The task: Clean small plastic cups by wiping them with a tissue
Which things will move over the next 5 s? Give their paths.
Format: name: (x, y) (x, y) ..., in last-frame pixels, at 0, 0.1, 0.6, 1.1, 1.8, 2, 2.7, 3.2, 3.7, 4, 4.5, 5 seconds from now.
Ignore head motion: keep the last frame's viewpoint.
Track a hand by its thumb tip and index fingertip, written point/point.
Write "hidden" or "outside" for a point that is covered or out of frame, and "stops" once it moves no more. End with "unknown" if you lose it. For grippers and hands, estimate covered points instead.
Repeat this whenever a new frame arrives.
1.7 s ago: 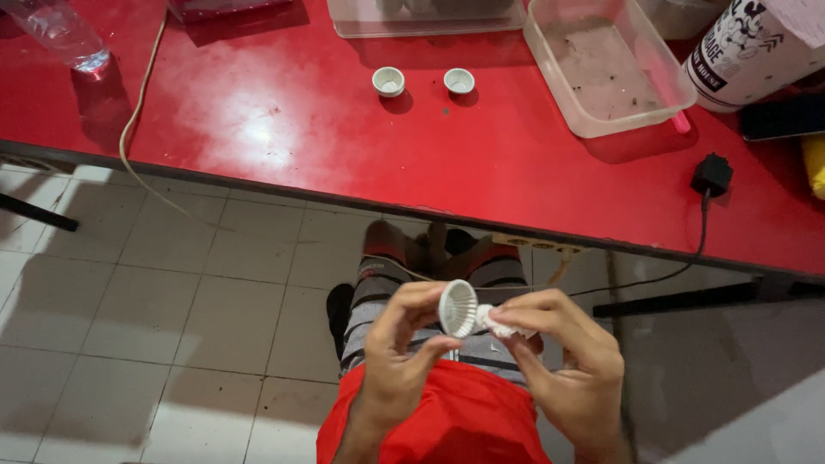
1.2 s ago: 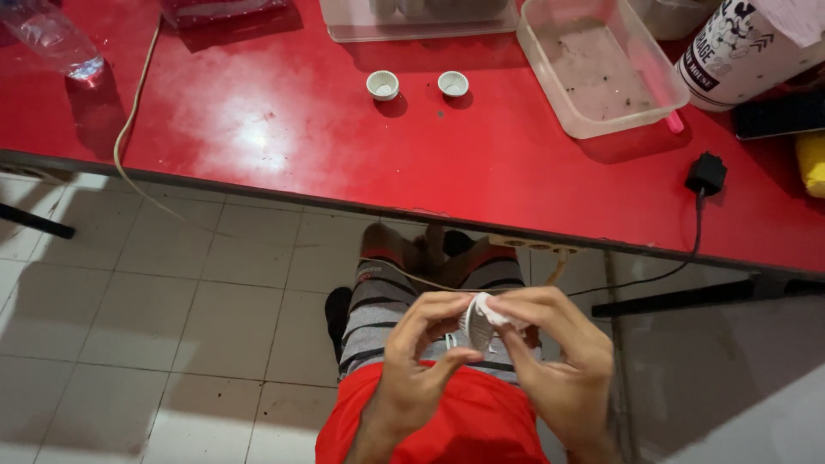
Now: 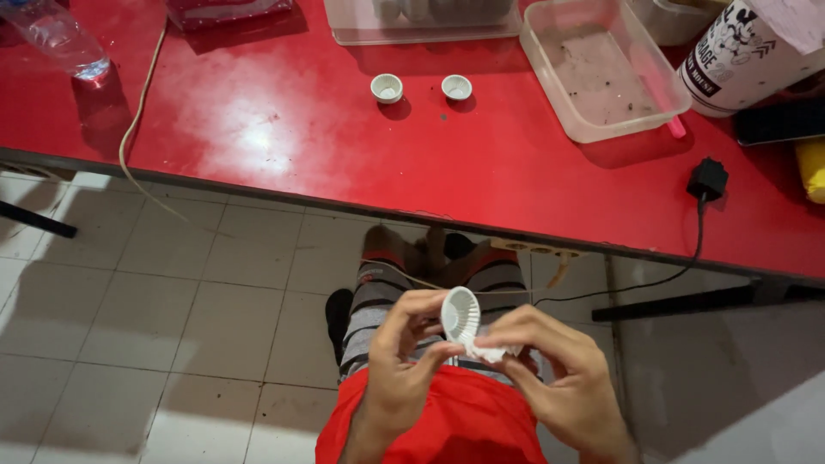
small white fluted plastic cup: (460, 314) (458, 315) (465, 317) (475, 328) (465, 319) (463, 319) (458, 320) (472, 328) (473, 327) (478, 326) (480, 323) (489, 330)
crumpled white tissue: (487, 349) (494, 339) (492, 341) (497, 314) (483, 345) (490, 339) (485, 354) (499, 322) (489, 307) (500, 314) (502, 339) (510, 333)
left hand: (463, 342)/(451, 298) (463, 341)/(450, 298) (470, 348)/(454, 302) (481, 356)/(469, 306) (467, 349)/(458, 303) (467, 349)/(456, 302) (466, 348)/(447, 306) (472, 352)/(465, 310) (471, 348)/(470, 308) (477, 347)/(473, 307) (480, 348)/(473, 307) (492, 355)/(485, 314)
right hand: (490, 350)/(474, 343) (496, 343)/(486, 334) (493, 347)/(486, 335) (497, 320)/(492, 306) (483, 349)/(468, 339) (490, 344)/(480, 336) (494, 357)/(477, 350) (496, 328)/(493, 313) (492, 312)/(484, 296) (502, 326)/(490, 301) (505, 361)/(486, 327) (519, 351)/(487, 329)

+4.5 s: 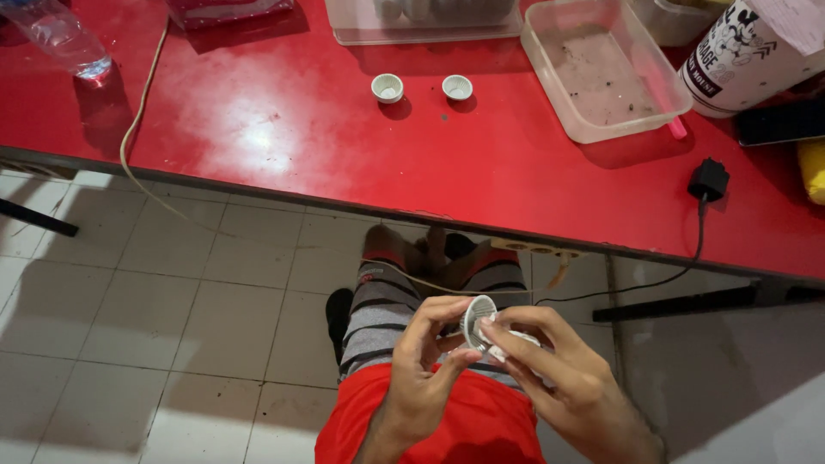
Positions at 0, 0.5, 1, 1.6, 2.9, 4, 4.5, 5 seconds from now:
small white fluted plastic cup: (478, 322) (487, 330) (482, 325) (478, 327) (477, 321) (479, 334) (489, 342) (469, 320)
crumpled white tissue: (500, 339) (508, 332) (504, 327) (491, 307) (488, 346) (492, 303) (512, 324) (513, 334)
left hand: (478, 348)/(472, 307) (490, 354)/(484, 313) (486, 345)/(477, 308) (478, 349)/(472, 309) (478, 345)/(473, 309) (481, 359)/(469, 317) (489, 368)/(479, 327) (475, 348)/(452, 306)
right hand: (504, 360)/(484, 326) (517, 350)/(485, 328) (529, 357)/(475, 324) (511, 325)/(495, 295) (489, 354)/(472, 333) (497, 314)/(487, 299) (514, 334)/(507, 320) (511, 347)/(515, 329)

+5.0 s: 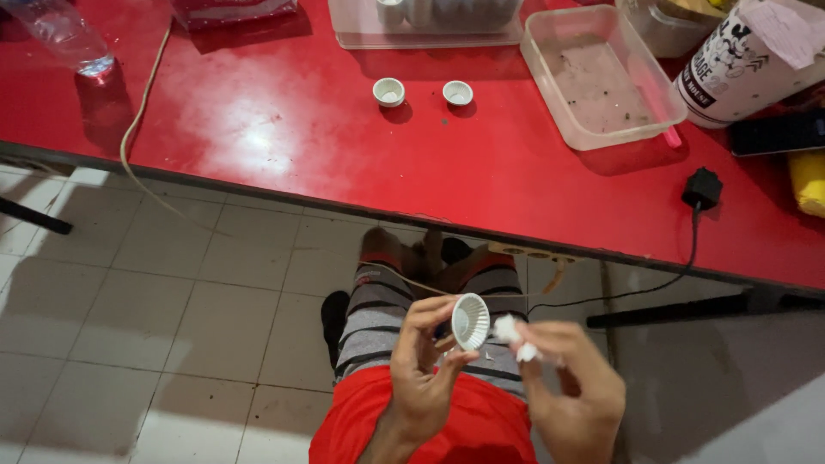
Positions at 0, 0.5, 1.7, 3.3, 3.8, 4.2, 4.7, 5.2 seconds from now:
small white fluted plastic cup: (470, 322) (467, 324) (493, 340) (506, 318) (499, 320) (498, 316) (493, 327) (487, 331)
crumpled white tissue: (514, 336) (512, 328) (523, 327) (540, 308) (533, 310) (535, 309) (526, 319) (518, 322)
left hand: (476, 350)/(453, 308) (475, 353)/(449, 313) (499, 362)/(494, 301) unknown
right hand: (512, 350)/(516, 331) (510, 338)/(510, 324) (523, 336)/(520, 320) (541, 316)/(533, 307) (534, 315)/(523, 306) (533, 312)/(522, 305) (524, 322)/(515, 311) (515, 325)/(503, 317)

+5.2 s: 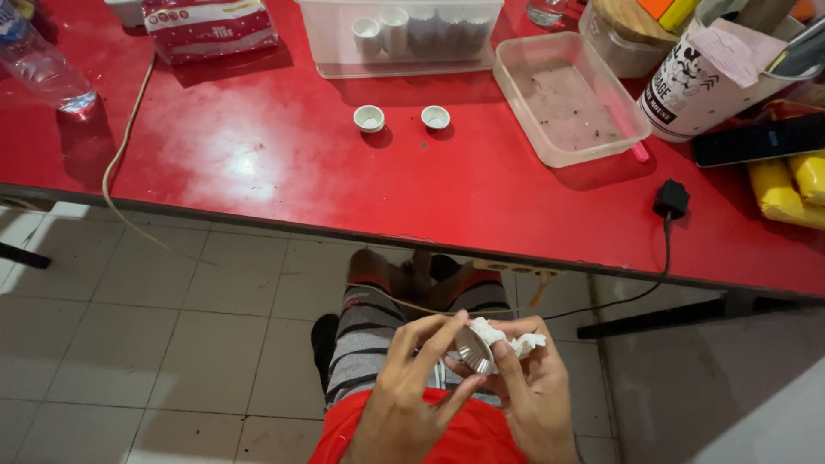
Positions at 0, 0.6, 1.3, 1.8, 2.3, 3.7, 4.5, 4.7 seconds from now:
small white fluted plastic cup: (473, 349) (474, 350) (467, 353) (457, 349) (454, 348) (467, 355) (471, 366) (472, 363)
crumpled white tissue: (503, 339) (497, 343) (491, 363) (489, 380) (487, 357) (493, 353) (499, 364) (499, 365)
left hand: (481, 376)/(465, 315) (481, 378)/(469, 314) (470, 377)/(459, 316) (455, 370)/(458, 320) (455, 369)/(454, 316) (465, 374)/(465, 327) (463, 377)/(478, 337) (464, 373)/(478, 335)
right hand: (500, 343)/(489, 335) (490, 347)/(483, 325) (481, 371)/(480, 360) (479, 379)/(480, 374) (486, 372)/(483, 340) (498, 366)/(495, 333) (506, 378)/(499, 344) (501, 377)/(498, 352)

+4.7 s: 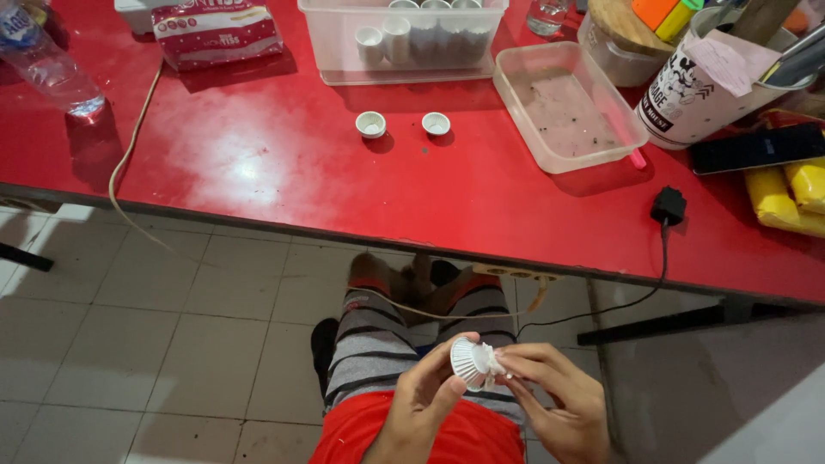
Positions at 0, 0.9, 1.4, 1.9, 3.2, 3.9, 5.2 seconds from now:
small white fluted plastic cup: (470, 363) (455, 349) (454, 348) (459, 351) (455, 349) (461, 358) (448, 359)
crumpled white tissue: (498, 366) (477, 378) (480, 359) (466, 366) (479, 366) (488, 342) (481, 353)
left hand: (463, 373)/(476, 336) (459, 363)/(454, 319) (455, 365)/(453, 319) (462, 368)/(461, 320) (455, 365)/(456, 317) (459, 376)/(457, 321) (445, 378)/(442, 323)
right hand: (499, 378)/(497, 353) (485, 381)/(478, 374) (476, 381)/(471, 355) (470, 374)/(464, 354) (476, 366)/(479, 356) (481, 345)/(475, 328) (477, 354)/(471, 355)

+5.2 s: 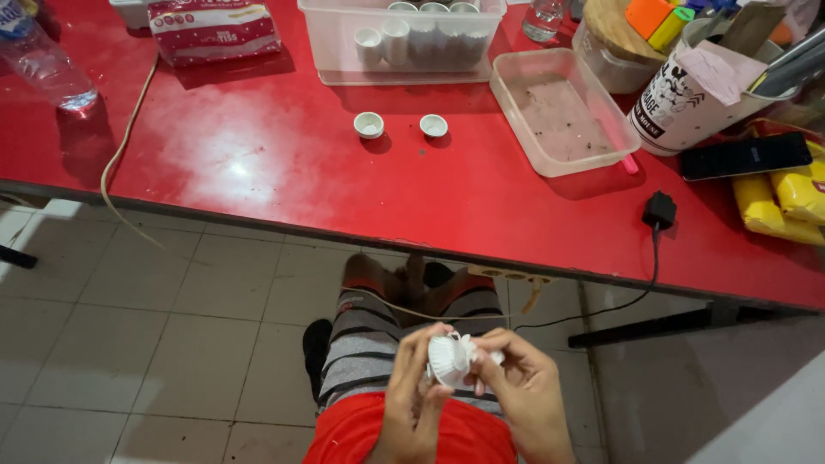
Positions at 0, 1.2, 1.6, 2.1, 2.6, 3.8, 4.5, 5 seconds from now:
small white fluted plastic cup: (446, 360) (458, 346) (458, 366) (449, 354) (472, 358) (459, 364) (470, 369) (478, 375)
crumpled white tissue: (478, 353) (472, 367) (483, 341) (481, 371) (480, 341) (488, 348) (489, 345) (507, 371)
left hand: (444, 378)/(440, 323) (458, 370)/(454, 313) (455, 387)/(449, 330) (451, 374)/(437, 319) (468, 380)/(459, 325) (460, 387)/(450, 329) (469, 395)/(462, 334) (471, 399)/(474, 338)
right hand: (474, 354)/(469, 355) (465, 364)/(468, 349) (477, 337)/(466, 334) (477, 369)/(475, 368) (473, 340)/(469, 332) (480, 348)/(472, 344) (480, 344)/(471, 332) (503, 382)/(497, 346)

